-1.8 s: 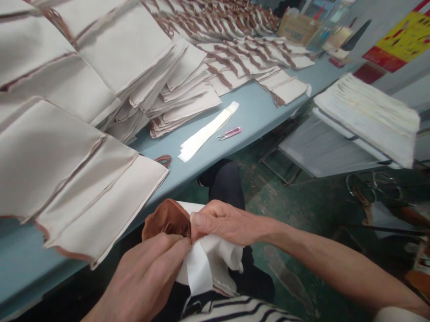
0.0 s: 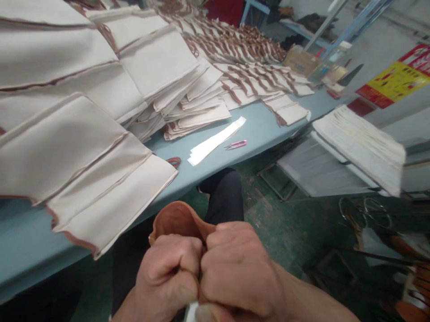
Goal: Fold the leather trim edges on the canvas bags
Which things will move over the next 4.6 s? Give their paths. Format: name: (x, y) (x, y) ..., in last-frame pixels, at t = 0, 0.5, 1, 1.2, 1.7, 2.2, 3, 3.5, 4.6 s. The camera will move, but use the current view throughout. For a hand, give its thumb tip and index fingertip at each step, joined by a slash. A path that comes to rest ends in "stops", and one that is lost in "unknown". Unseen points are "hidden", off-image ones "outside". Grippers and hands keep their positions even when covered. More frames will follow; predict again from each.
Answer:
cream canvas bag with brown leather trim: (183, 231) (199, 247) (199, 239) (212, 239) (247, 248) (212, 231) (212, 216) (210, 211) (219, 209)
white fabric strip: (192, 312) (201, 288) (231, 305) (214, 271) (197, 236) (230, 271) (218, 243) (233, 249) (199, 281)
left hand: (202, 286)/(177, 293) (180, 247)/(169, 279) (221, 281)/(216, 305) (269, 293)/(255, 302) (321, 300)/(298, 318) (225, 245)/(206, 263) (221, 219)/(212, 245) (217, 233)/(212, 244) (221, 212)/(215, 224)
right hand: (182, 296)/(220, 295) (209, 281)/(229, 256) (229, 273)/(245, 278) (258, 270)/(266, 276) (288, 228)/(272, 235) (244, 223)/(240, 218) (216, 247)/(229, 255) (234, 224)/(236, 240) (228, 244)/(241, 273)

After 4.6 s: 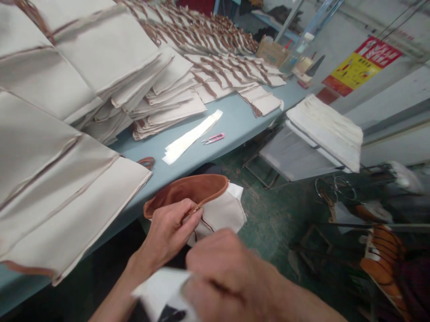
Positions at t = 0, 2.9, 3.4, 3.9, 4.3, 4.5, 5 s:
white fabric strip: (165, 291) hidden (158, 221) (45, 321) (101, 270) (108, 252) (145, 221)

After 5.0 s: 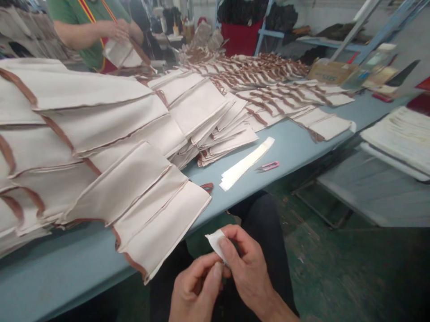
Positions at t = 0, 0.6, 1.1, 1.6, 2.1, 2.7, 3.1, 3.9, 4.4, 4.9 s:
white fabric strip: (218, 245) (248, 248) (260, 259) outside (300, 268) (217, 307) (218, 308) (204, 312) (198, 320) (214, 297)
cream canvas bag with brown leather trim: (141, 201) (144, 200) (150, 224) (281, 285) (227, 285) (206, 277) (206, 276) (202, 274) (202, 280) (205, 282)
left hand: (222, 265)/(228, 262) (203, 201)/(209, 191) (203, 201)/(189, 208) (250, 270)/(245, 284) (218, 288)/(222, 284) (201, 273)/(204, 276) (199, 268)/(203, 279) (201, 277)/(208, 282) (195, 275)/(203, 290) (202, 281)/(211, 300)
right hand: (219, 237)/(217, 248) (249, 236)/(244, 252) (263, 246)/(254, 261) outside (255, 285)/(253, 297) (227, 296)/(228, 313) (227, 296)/(228, 314) (214, 294)/(210, 311) (211, 300)/(207, 320) (214, 284)/(219, 303)

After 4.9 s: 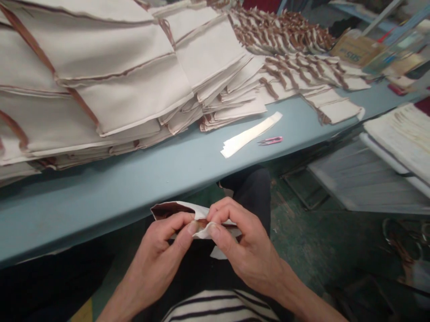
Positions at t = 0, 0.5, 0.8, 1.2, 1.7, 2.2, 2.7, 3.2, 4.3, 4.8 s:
white fabric strip: (210, 233) (210, 227) (210, 228) (209, 232) (211, 236) (211, 237) (208, 238) (202, 242) (209, 256) (211, 247)
cream canvas bag with brown leather trim: (200, 224) (201, 230) (203, 234) (200, 240) (203, 244) (200, 240) (197, 241) (196, 255) (204, 260) (202, 249)
left hand: (198, 222)/(204, 238) (201, 225)/(213, 236) (200, 226)/(208, 238) (200, 226)/(201, 246) (197, 227)/(194, 255) (204, 240)/(207, 248) (196, 236)/(204, 243) (188, 241)/(201, 246) (199, 238)/(193, 264) (201, 235)/(202, 256)
right hand: (210, 223)/(214, 237) (209, 222)/(213, 231) (206, 224)/(213, 231) (203, 227)/(213, 233) (203, 236)/(211, 237) (202, 233)/(212, 236) (199, 234)/(211, 239) (193, 242)/(209, 243) (197, 236)/(210, 250) (212, 254)/(219, 257)

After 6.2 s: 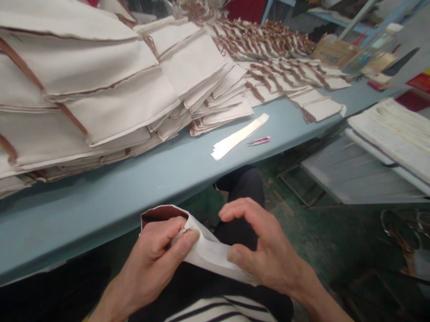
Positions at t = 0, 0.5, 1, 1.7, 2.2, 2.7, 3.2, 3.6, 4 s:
white fabric strip: (214, 254) (210, 241) (209, 252) (224, 258) (219, 258) (217, 249) (212, 243) (202, 225) (207, 229)
cream canvas bag with brown leather trim: (195, 240) (194, 233) (196, 243) (204, 260) (203, 268) (213, 260) (212, 258) (202, 242) (202, 246)
left hand: (192, 228)/(178, 259) (197, 228)/(186, 254) (198, 248)/(199, 265) (206, 234)/(197, 262) (200, 239)/(197, 259) (203, 238)/(206, 247) (198, 230)/(199, 238) (194, 217)/(189, 241) (193, 225)/(194, 247)
right hand: (223, 239)/(225, 227) (196, 221)/(211, 234) unknown

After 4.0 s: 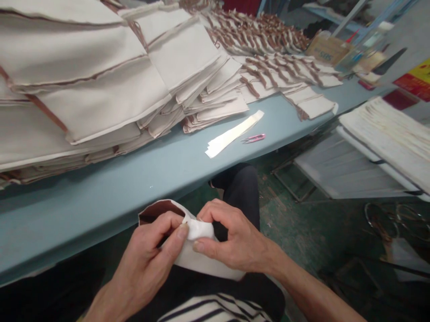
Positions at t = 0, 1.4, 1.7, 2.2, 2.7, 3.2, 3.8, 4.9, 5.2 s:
white fabric strip: (200, 231) (283, 230) (234, 211) (321, 140) (248, 250) (204, 240) (209, 209) (209, 227) (208, 230)
cream canvas bag with brown leather trim: (195, 249) hidden (167, 228) (272, 212) (238, 285) (216, 284) (185, 236) (194, 242) (194, 242)
right hand: (193, 245)/(204, 233) (282, 218)/(282, 238) (238, 206)/(240, 220) (286, 117)/(304, 138) (231, 257)/(268, 248) (183, 228)/(219, 232) (192, 218)/(199, 230) (190, 241)/(202, 244) (194, 240)/(201, 243)

